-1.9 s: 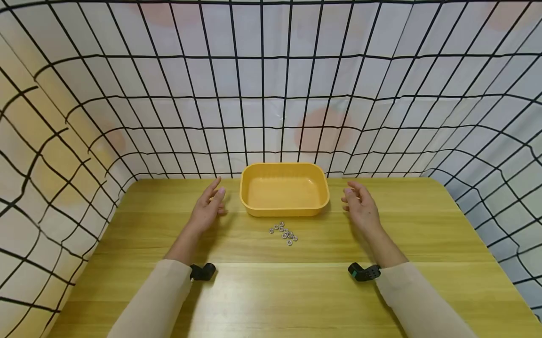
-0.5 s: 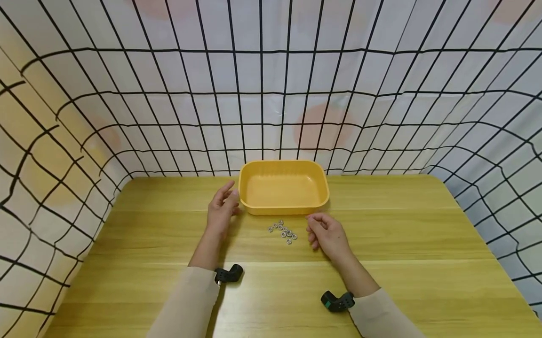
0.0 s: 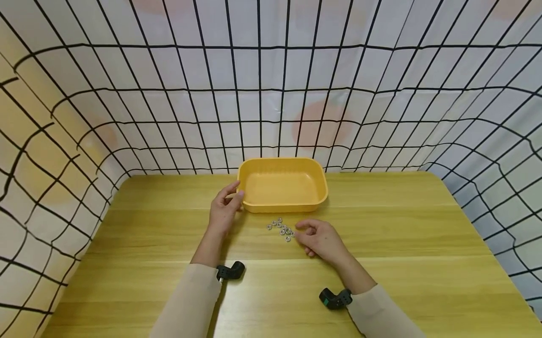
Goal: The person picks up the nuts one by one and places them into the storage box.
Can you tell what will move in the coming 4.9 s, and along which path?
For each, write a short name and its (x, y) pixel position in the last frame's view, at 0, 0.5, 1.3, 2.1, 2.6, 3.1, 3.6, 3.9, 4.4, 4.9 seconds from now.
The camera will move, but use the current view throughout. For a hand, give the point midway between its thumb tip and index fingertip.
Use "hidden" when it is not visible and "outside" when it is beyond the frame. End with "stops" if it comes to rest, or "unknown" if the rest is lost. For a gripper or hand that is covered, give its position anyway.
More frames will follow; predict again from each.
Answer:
small silver hex nut: (293, 235) (293, 235) (293, 235) (296, 231) (301, 222) (303, 210) (301, 196) (296, 190) (289, 184) (284, 180)
right hand: (298, 232) (295, 236) (296, 237) (298, 234) (303, 224) (306, 212) (303, 197) (299, 191) (292, 185) (286, 180)

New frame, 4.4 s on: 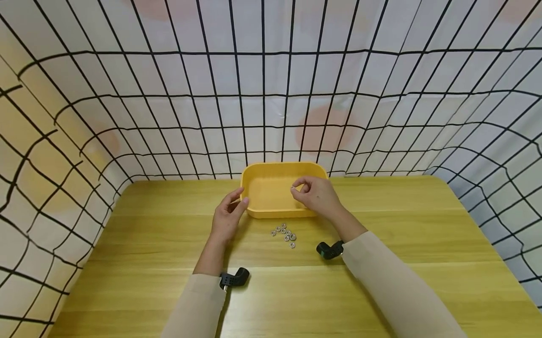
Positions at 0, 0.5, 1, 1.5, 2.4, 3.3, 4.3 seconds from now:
right hand: (296, 190) (290, 185) (288, 185) (289, 182) (295, 183) (305, 225) (297, 240)

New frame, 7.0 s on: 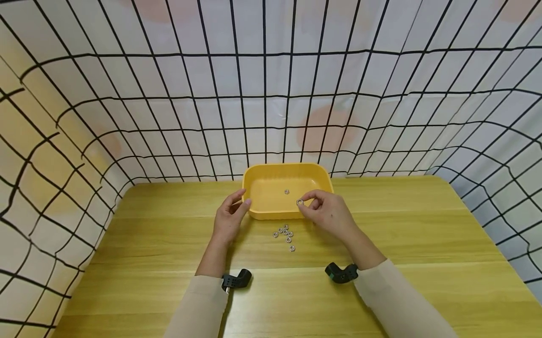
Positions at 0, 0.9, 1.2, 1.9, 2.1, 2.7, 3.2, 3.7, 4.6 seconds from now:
larger silver hex nut: (300, 203) (290, 185) (286, 181) (257, 192) stops
right hand: (303, 204) (294, 188) (289, 185) (287, 184) (287, 184) (290, 178) (295, 186) (301, 207) (298, 244)

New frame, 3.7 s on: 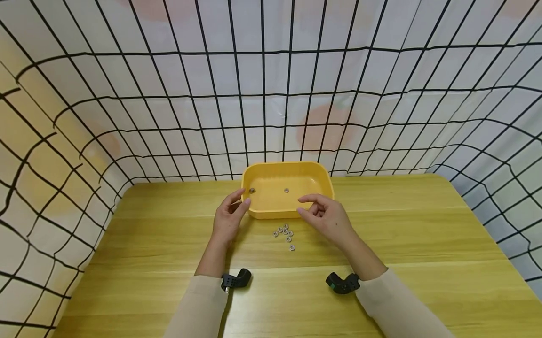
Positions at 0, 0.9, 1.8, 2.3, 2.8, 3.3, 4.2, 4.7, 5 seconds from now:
small silver hex nut: (292, 248) (292, 248) (292, 248) (292, 247) (293, 239) (297, 227) (294, 202) (287, 193) (284, 189)
right hand: (301, 206) (298, 244) (295, 250) (294, 250) (297, 242) (301, 230) (297, 204) (290, 195) (287, 192)

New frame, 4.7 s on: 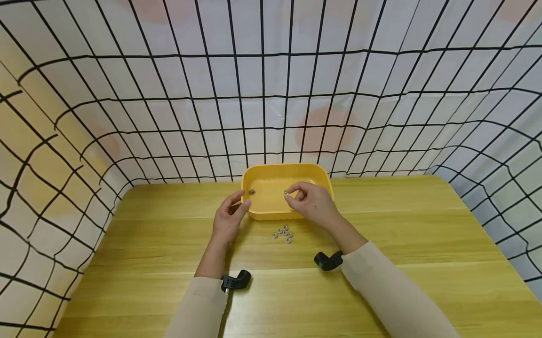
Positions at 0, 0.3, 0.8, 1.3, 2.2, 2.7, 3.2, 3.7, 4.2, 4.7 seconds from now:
small silver hex nut: (286, 194) (283, 191) (280, 188) (280, 189) (283, 208) stops
right hand: (289, 197) (287, 193) (284, 190) (283, 191) (286, 184) (291, 203) (300, 227) (297, 236) (293, 237) (291, 238)

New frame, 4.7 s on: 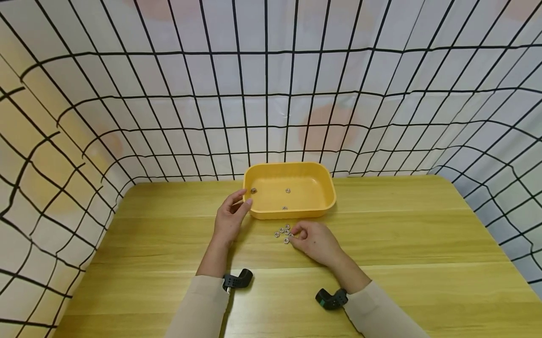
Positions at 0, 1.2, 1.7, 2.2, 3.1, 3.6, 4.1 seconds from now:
small silver hex nut: (291, 234) (297, 225) (298, 208) (299, 197) (293, 190) (288, 189) (290, 199)
right hand: (293, 238) (299, 228) (301, 210) (302, 198) (296, 191) (291, 189) (291, 189)

